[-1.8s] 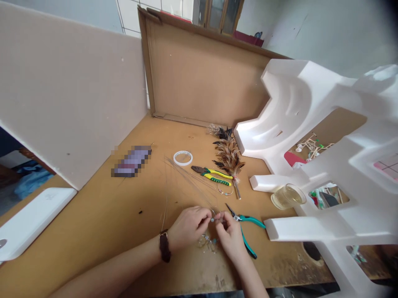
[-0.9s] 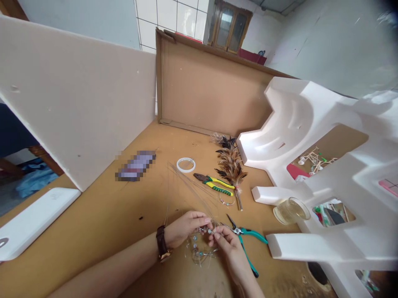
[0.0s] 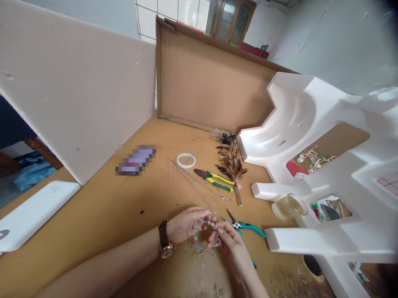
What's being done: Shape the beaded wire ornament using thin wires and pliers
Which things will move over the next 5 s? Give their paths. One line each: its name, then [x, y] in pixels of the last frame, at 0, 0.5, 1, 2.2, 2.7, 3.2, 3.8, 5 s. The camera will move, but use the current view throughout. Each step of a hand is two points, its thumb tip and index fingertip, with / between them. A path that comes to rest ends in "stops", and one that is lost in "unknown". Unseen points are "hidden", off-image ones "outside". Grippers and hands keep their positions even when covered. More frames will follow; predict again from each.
beaded wire ornament: [204, 236] [206, 246] [205, 241] [205, 249] [206, 250] [203, 243] [199, 250] [197, 254]
teal-handled needle-nose pliers: [244, 231] [244, 231] [244, 231] [244, 231] [244, 231] [244, 231] [241, 231] [244, 250]
left hand: [209, 212]/[211, 220] [208, 213]/[207, 222] [210, 214]/[209, 223] [213, 229]/[203, 234] [212, 224]/[208, 232] [210, 213]/[210, 223] [205, 213]/[202, 222] [208, 224]/[207, 236]
right hand: [219, 227]/[216, 229] [238, 243]/[240, 223] [225, 235]/[218, 232] [218, 235]/[215, 236] [217, 235]/[215, 236] [216, 234]/[211, 238] [240, 247]/[244, 223] [262, 266]/[246, 247]

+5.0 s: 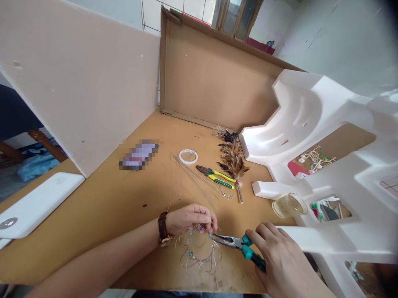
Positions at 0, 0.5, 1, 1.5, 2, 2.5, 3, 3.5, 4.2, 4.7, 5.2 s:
beaded wire ornament: [200, 248] [200, 247] [200, 244] [201, 245] [201, 250] [203, 243] [209, 244] [214, 241] [217, 242] [216, 242] [215, 237]
teal-handled needle-nose pliers: [246, 246] [247, 247] [245, 253] [245, 256] [249, 256] [259, 247] [242, 231] [243, 234] [239, 234] [236, 236] [241, 233]
left hand: [211, 220]/[209, 231] [209, 219]/[207, 228] [211, 216]/[209, 226] [211, 216]/[210, 225] [211, 220]/[210, 229] [211, 216]/[209, 226] [212, 217]/[212, 228] [215, 228]/[218, 234] [212, 232]/[221, 238] [215, 231]/[217, 235] [215, 229]/[217, 233]
right hand: [262, 262]/[247, 243] [266, 266]/[253, 253] [266, 275]/[261, 272] [261, 275]/[261, 276] [269, 277]/[264, 276] [265, 265]/[260, 258] [226, 238]/[226, 232] [227, 237]/[229, 235] [225, 236]/[227, 237] [223, 237]/[224, 236] [225, 235]/[225, 231]

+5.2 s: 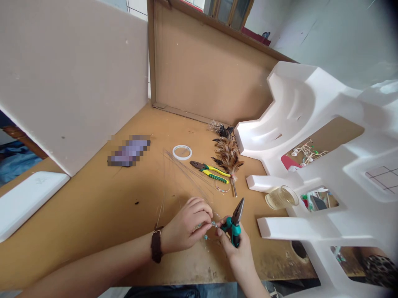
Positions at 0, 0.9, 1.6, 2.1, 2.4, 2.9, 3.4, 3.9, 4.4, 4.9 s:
beaded wire ornament: [209, 231] [204, 244] [201, 247] [200, 254] [201, 253] [204, 247] [204, 237] [195, 211] [191, 210] [194, 218]
teal-handled needle-nose pliers: [234, 226] [232, 227] [230, 229] [254, 249] [239, 253] [224, 254] [221, 246] [212, 220] [225, 224] [230, 217]
left hand: [208, 223]/[210, 227] [212, 224]/[210, 226] [213, 226]/[210, 228] [212, 226]/[207, 226] [213, 224]/[206, 225] [211, 221]/[206, 223] [207, 209]/[204, 212] [197, 189]/[196, 192] [195, 193]/[194, 196] [200, 205]/[198, 207]
right hand: [219, 229]/[219, 225] [217, 235]/[217, 231] [216, 237]/[216, 235] [261, 259]/[251, 241] [246, 264]/[238, 244] [220, 261]/[220, 246] [218, 255]/[216, 241] [211, 229]/[208, 226] [229, 233]/[224, 221] [239, 220]/[232, 206]

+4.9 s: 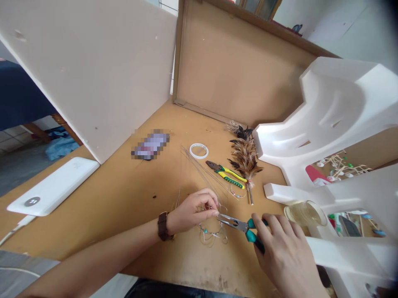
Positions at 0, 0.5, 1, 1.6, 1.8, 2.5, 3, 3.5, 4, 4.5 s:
beaded wire ornament: [211, 225] [208, 228] [207, 230] [210, 233] [210, 236] [210, 239] stops
teal-handled needle-nose pliers: [249, 229] [249, 234] [248, 236] [250, 242] [250, 238] [249, 238] [249, 241] [251, 247] [251, 250] [251, 253]
left hand: [218, 212]/[216, 214] [219, 217]/[216, 219] [219, 217]/[215, 219] [221, 220]/[215, 221] [220, 216]/[214, 219] [219, 214]/[214, 216] [220, 214]/[213, 218] [221, 219]/[213, 221] [219, 229]/[218, 225] [220, 227]/[218, 225]
right hand: [259, 235]/[252, 218] [265, 240]/[254, 221] [263, 241]/[255, 225] [261, 247]/[258, 241] [263, 244]/[257, 230] [264, 245]/[256, 231] [265, 248]/[257, 234] [266, 258]/[261, 256] [267, 266]/[264, 269] [268, 268]/[265, 274]

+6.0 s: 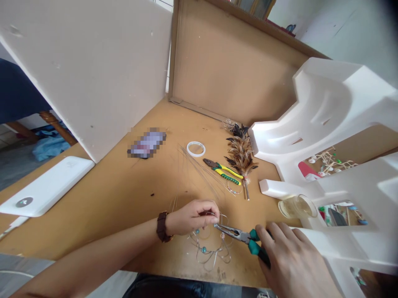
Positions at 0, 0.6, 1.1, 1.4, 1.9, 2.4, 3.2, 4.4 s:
teal-handled needle-nose pliers: [252, 240] [253, 245] [253, 245] [253, 251] [253, 250] [254, 250] [254, 254] [255, 247]
left hand: [219, 220]/[218, 224] [220, 222]/[217, 225] [221, 225]/[218, 230] [222, 229]/[220, 234] [221, 227]/[217, 229] [221, 230]/[218, 231] [221, 233]/[218, 229] [217, 233]/[214, 224]
right hand: [266, 250]/[260, 240] [268, 256]/[264, 252] [267, 257]/[259, 249] [268, 264]/[262, 260] [268, 261]/[262, 250] [268, 260]/[262, 251] [268, 265]/[266, 262] [274, 261]/[267, 257]

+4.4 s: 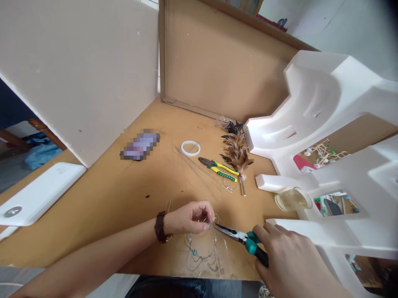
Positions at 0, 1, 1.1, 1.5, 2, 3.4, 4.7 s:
beaded wire ornament: [202, 243] [202, 244] [202, 244] [206, 243] [215, 224] [211, 222] [211, 224]
teal-handled needle-nose pliers: [249, 241] [247, 244] [247, 244] [249, 247] [256, 241] [242, 231] [240, 225]
left hand: [211, 230]/[209, 221] [208, 232]/[210, 231] [208, 233]/[210, 231] [209, 232]/[212, 227] [213, 214]/[215, 204] [209, 205]/[209, 209] [213, 205]/[208, 214]
right hand: [267, 253]/[261, 249] [265, 255]/[258, 251] [265, 256]/[258, 251] [264, 258]/[259, 256] [268, 253]/[259, 251] [252, 240]/[248, 226] [246, 229]/[245, 217]

